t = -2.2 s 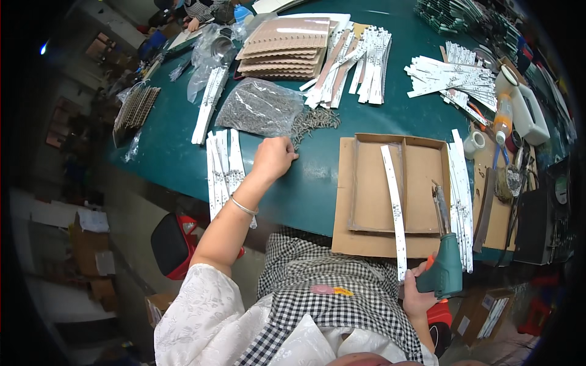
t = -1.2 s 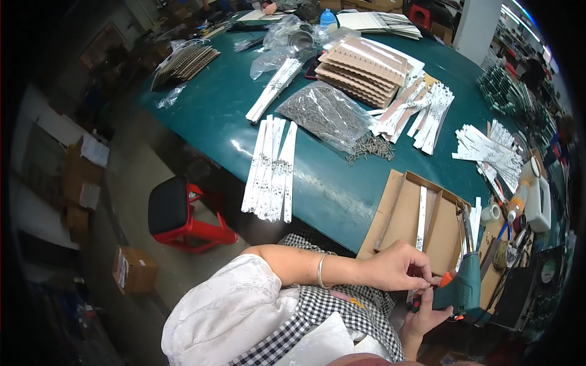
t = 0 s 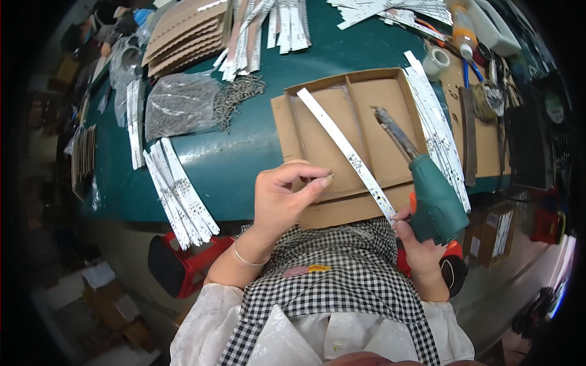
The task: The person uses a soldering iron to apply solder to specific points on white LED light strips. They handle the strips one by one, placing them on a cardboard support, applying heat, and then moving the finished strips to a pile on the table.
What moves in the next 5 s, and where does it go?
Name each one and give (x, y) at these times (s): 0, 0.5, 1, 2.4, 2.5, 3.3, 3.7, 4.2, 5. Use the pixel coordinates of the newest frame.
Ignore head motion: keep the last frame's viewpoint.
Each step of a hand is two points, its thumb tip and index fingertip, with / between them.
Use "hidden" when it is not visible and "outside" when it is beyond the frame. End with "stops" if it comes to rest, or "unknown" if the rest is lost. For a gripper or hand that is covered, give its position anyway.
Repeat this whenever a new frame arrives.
green soldering gun: (430, 186) (441, 188) (424, 172) (439, 188) (440, 188) (441, 194) (430, 194) (433, 192) (475, 201)
small leaded electronic component: (331, 174) (344, 173) (374, 196) (349, 156) stops
left hand: (324, 182)/(325, 174) (337, 176)/(339, 170) (361, 204)/(367, 201) (340, 158)/(343, 155) stops
right hand: (396, 222)/(415, 192) (405, 221)/(417, 202) (390, 208)/(399, 192) (410, 221)/(417, 206) (410, 222)/(418, 206) (418, 237)/(432, 203) (412, 238)/(422, 209) (414, 234)/(425, 208) (450, 250)/(457, 208)

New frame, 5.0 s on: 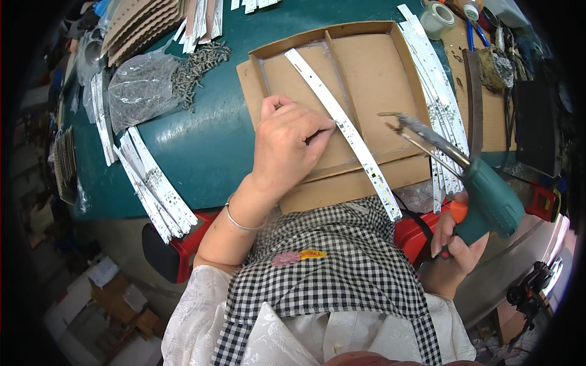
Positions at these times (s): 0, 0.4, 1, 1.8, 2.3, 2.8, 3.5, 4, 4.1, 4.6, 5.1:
green soldering gun: (485, 185) (492, 250) (496, 168) (539, 200) (469, 181) (429, 179) (420, 143) (404, 141) (403, 138) (410, 140) (403, 141)
white LED strip: (349, 131) (349, 131) (318, 138) (165, 184) (162, 177) stops
white LED strip: hidden hidden hidden (473, 108) (357, 128) (345, 129) (346, 136) stops
left hand: (328, 127)/(327, 128) (325, 150)/(333, 134) (354, 221)/(375, 205) (190, 212)/(202, 200) (196, 148)/(199, 136) (205, 86)/(203, 84) (354, 191)/(362, 168) (356, 190)/(370, 168) (360, 191)/(375, 174) (357, 190)/(369, 159) (359, 194)/(360, 187)
right hand: (455, 240)/(463, 188) (445, 251)/(475, 229) (468, 169)/(485, 165) (503, 198)/(517, 181) (412, 204)/(443, 175) (385, 207)/(405, 177) (379, 189)/(395, 165) (365, 190)/(376, 171) (365, 189)/(377, 169) (370, 188)/(382, 163) (364, 184)/(372, 167)

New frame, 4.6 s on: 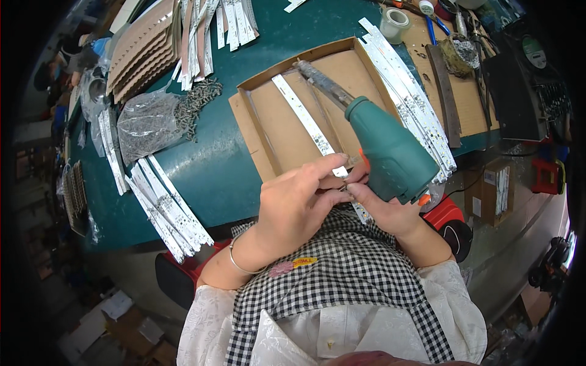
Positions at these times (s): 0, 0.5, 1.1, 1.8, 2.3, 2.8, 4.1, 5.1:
green soldering gun: (380, 137) (375, 140) (415, 159) (421, 161) (425, 169) (415, 169) (429, 163) (421, 164)
small leaded electronic component: (344, 186) (345, 184) (314, 140) (315, 144) (316, 141) stops
left hand: (340, 190)/(341, 158) (342, 192)/(340, 185) (306, 142)/(307, 140) (305, 143)/(306, 143) (314, 142)/(310, 142) stops
right hand: (351, 187)/(358, 162) (347, 185)/(351, 168) (380, 192)/(385, 183) (386, 202)/(395, 172) (401, 216)/(408, 172) (372, 219)/(380, 174) (412, 210)/(418, 168) (408, 211)/(414, 173)

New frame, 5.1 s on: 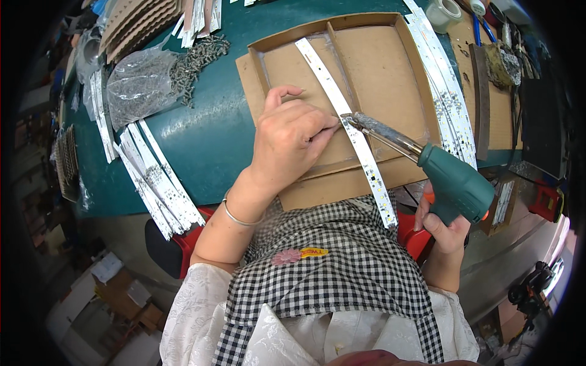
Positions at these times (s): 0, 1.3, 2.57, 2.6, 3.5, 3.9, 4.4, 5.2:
green soldering gun: (448, 171) (479, 172) (506, 171) (505, 165) (501, 138) (529, 179) (465, 157) (441, 141)
white LED strip: (353, 131) (353, 131) (267, 135) (243, 140) (175, 175) stops
white LED strip: hidden hidden hidden hidden hidden hidden (365, 117) (339, 133)
small leaded electronic component: (340, 122) (342, 126) (255, 125) (236, 128) hidden hidden hidden hidden
small leaded electronic component: hidden hidden hidden hidden hidden hidden (241, 137) (362, 187)
left hand: (332, 124)/(330, 124) (334, 127)/(330, 127) (308, 221)/(321, 205) (286, 218)/(295, 204) (195, 141)/(194, 132) (199, 103)/(194, 102) (229, 137)/(218, 131) (352, 195)/(356, 172)
right hand: (425, 219)/(437, 178) (452, 227)/(458, 176) (473, 166)/(480, 169) (472, 166)/(478, 169) (472, 155)/(488, 153) (482, 181)/(512, 167) (408, 183)/(443, 157) (369, 187)/(407, 135)

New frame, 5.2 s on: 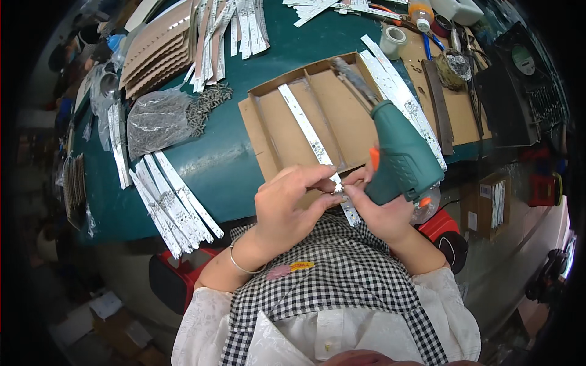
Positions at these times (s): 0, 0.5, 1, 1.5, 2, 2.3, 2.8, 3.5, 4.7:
green soldering gun: (398, 142) (393, 141) (374, 139) (367, 149) (395, 147) (386, 148) (386, 148) (389, 149) (408, 171)
small leaded electronic component: (339, 188) (338, 180) (338, 182) (335, 186) (310, 147) stops
left hand: (332, 194)/(329, 170) (333, 186)/(334, 164) (337, 190)/(333, 182) (327, 190)/(326, 183) (302, 153)/(303, 150) (302, 149)/(304, 146) (302, 152)/(305, 150) (304, 153)/(306, 150) (307, 153)/(305, 152)
right hand: (348, 192)/(369, 143) (344, 186)/(355, 158) (342, 182)/(349, 176) (339, 185)/(345, 182) (361, 181)/(365, 173) (356, 188)/(362, 171) (354, 189)/(360, 172) (359, 190)/(361, 165) (395, 216)/(399, 181)

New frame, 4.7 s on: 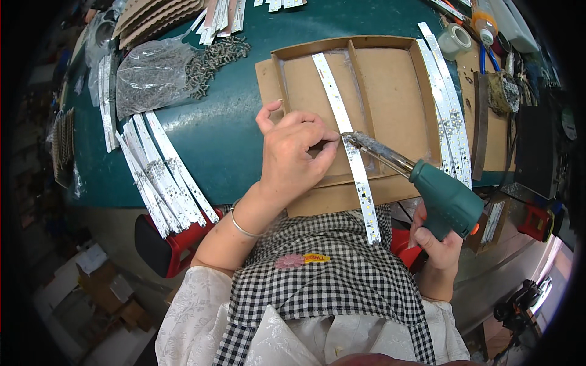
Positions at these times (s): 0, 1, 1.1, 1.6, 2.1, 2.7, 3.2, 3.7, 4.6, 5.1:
green soldering gun: (440, 190) (509, 246) (506, 231) (496, 166) (531, 225) (448, 187) (454, 183) (462, 170) (454, 152) (439, 140)
white LED strip: (353, 147) (353, 150) (357, 150) (231, 170) (189, 170) (193, 175) stops
white LED strip: hidden hidden hidden hidden (493, 128) (360, 146) stops
small leaded electronic component: (341, 137) (343, 139) (346, 137) (221, 157) hidden hidden hidden hidden hidden hidden
small leaded electronic component: hidden hidden hidden hidden hidden hidden hidden (247, 50) (390, 190) (380, 197)
left hand: (333, 141)/(332, 140) (351, 214)/(374, 198) (358, 219)/(379, 206) (271, 240)/(279, 224) (219, 206)/(229, 197) (232, 81)/(233, 74) (251, 58)/(242, 56) (246, 56)/(239, 54) (386, 199)/(385, 187) (372, 195)/(369, 190)
right hand: (414, 235)/(426, 197) (469, 240)/(494, 227) (473, 220)/(492, 217) (471, 178)/(483, 176) (496, 211)/(512, 203) (403, 209)/(430, 183) (405, 204)/(434, 175) (414, 196)/(442, 167) (394, 192)/(423, 155) (388, 185)/(412, 149)

